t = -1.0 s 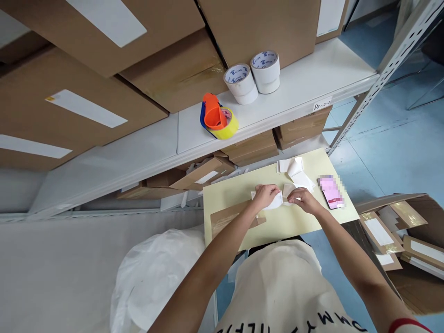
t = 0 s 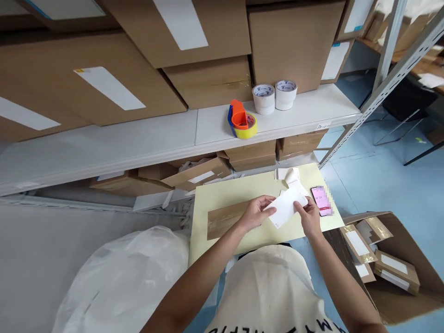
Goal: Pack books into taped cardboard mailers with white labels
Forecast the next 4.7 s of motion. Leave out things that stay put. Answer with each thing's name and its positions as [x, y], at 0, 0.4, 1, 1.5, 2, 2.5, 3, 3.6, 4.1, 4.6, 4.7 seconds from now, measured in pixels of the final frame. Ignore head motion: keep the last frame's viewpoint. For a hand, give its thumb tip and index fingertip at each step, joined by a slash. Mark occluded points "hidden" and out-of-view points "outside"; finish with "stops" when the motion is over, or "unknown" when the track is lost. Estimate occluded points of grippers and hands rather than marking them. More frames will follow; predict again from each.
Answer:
white adhesive label: [287, 204] [263, 222] [225, 277] [192, 280] [192, 267] [198, 256] [215, 250] [225, 197] [203, 220] [161, 255] [167, 255]
translucent label backing paper: hidden hidden hidden hidden hidden hidden [208, 226] [179, 204] hidden hidden hidden
left hand: [280, 209]/[278, 203] [250, 243]/[250, 238] [204, 294]/[217, 284] [200, 305]/[210, 303] [197, 298]/[206, 299] [201, 286]/[207, 289] [204, 247]/[201, 252] [159, 204]/[159, 205] unknown
right hand: [294, 201]/[295, 200] [250, 249]/[246, 241] [223, 291]/[217, 287] [203, 310]/[203, 306] [209, 292]/[209, 291] [204, 286]/[213, 281] [226, 255]/[235, 256] [243, 199]/[249, 201] [219, 225]/[227, 225] [195, 262]/[196, 258] [201, 264]/[199, 258]

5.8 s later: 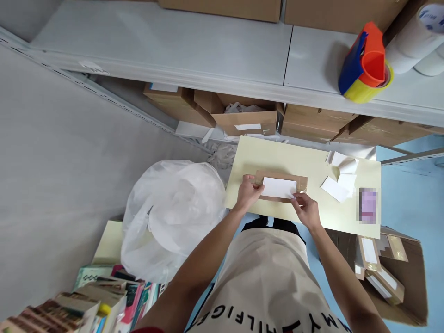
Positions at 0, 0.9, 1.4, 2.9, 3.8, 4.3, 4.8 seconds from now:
white adhesive label: [279, 188] [279, 188] [278, 189] [280, 186] [357, 256] [384, 258] [384, 258]
taped brown cardboard mailer: [280, 187] [280, 187] [280, 187] [281, 185] [358, 255] [380, 256] [380, 256]
left hand: [263, 187]/[255, 178] [273, 198]/[275, 182] [262, 208]/[268, 194] [267, 194]/[258, 177] [423, 289]/[421, 266] [404, 281]/[403, 251] [358, 243]/[350, 221]
right hand: [292, 198]/[292, 197] [282, 202]/[286, 184] [286, 210]/[293, 195] [297, 196]/[304, 186] [433, 329]/[440, 331] [405, 304]/[421, 308] [380, 262]/[386, 250]

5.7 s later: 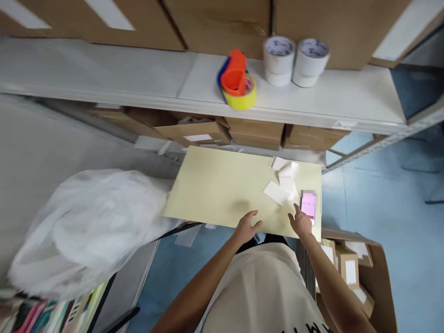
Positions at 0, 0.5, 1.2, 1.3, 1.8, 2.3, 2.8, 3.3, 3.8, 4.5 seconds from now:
small pink book with blue cover picture: hidden outside outside outside outside outside outside outside [117, 292] [198, 217]
left hand: [260, 221]/[259, 212] [168, 266]/[166, 253] outside outside outside outside outside outside [41, 330]/[66, 320] [166, 235]/[176, 235]
right hand: [290, 214]/[294, 205] [199, 225]/[197, 213] outside outside outside outside outside outside [79, 305]/[111, 284] [196, 210]/[212, 196]

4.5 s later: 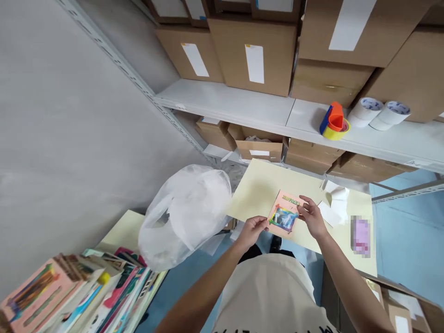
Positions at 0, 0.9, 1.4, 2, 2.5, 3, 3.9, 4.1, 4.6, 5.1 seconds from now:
small pink book with blue cover picture: [284, 214] [273, 200] [272, 197] [271, 194] [271, 198] [271, 206] [291, 208] [291, 203] [279, 201] [253, 188]
left hand: [270, 221]/[268, 225] [257, 205]/[257, 208] [261, 200]/[265, 200] [259, 201]/[261, 205] [257, 207]/[261, 206] [256, 209]/[258, 206] [278, 207]/[278, 209] [278, 205]/[278, 207] [268, 206]/[267, 204] [248, 200]/[249, 194]
right hand: [297, 205]/[298, 198] [290, 192]/[289, 183] [286, 186]/[286, 188] [284, 186]/[285, 183] [288, 187]/[289, 184] [290, 198]/[288, 191] [301, 198]/[301, 189] [302, 212]/[301, 202] [288, 211]/[289, 205] [261, 197]/[263, 197]

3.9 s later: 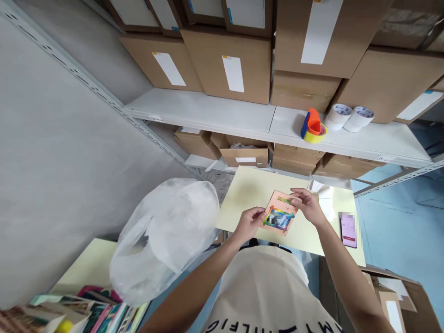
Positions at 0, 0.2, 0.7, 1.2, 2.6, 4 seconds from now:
small pink book with blue cover picture: [280, 213] [279, 208] [268, 208] [245, 201] [244, 182] [246, 181]
left hand: [268, 213]/[268, 215] [268, 212]/[268, 214] [258, 214]/[258, 211] [238, 209]/[238, 203] [236, 195]/[237, 187] [225, 259]/[227, 251]
right hand: [289, 201]/[288, 192] [291, 215]/[290, 205] [279, 215]/[279, 210] [251, 205]/[253, 205] [247, 197]/[250, 186] [249, 247]/[248, 240]

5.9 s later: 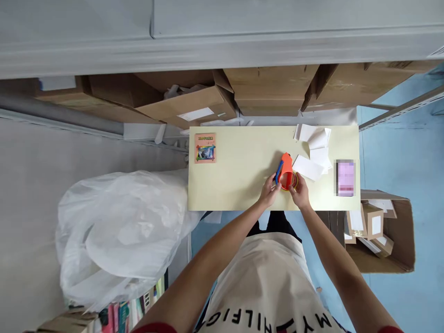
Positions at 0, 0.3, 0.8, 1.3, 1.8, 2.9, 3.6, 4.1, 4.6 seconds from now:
white foam wrapping sheet: [132, 231] [132, 231] [132, 231] [132, 231] [131, 231] [185, 214] [232, 185] [238, 191] [241, 191]
left hand: [281, 182]/[278, 173] [282, 184]/[276, 173] [240, 204]/[239, 196] [89, 250]/[83, 241] [68, 255]/[56, 246] [69, 242]/[76, 216] [182, 202]/[176, 174] [217, 203]/[221, 188] [209, 183]/[210, 178]
right hand: [286, 184]/[295, 172] [286, 184]/[295, 172] [246, 191]/[252, 170] [129, 248]/[122, 239] [109, 296]/[102, 264] [172, 250]/[185, 222] [265, 170]/[262, 163] [252, 190]/[253, 174] [259, 202]/[252, 187]

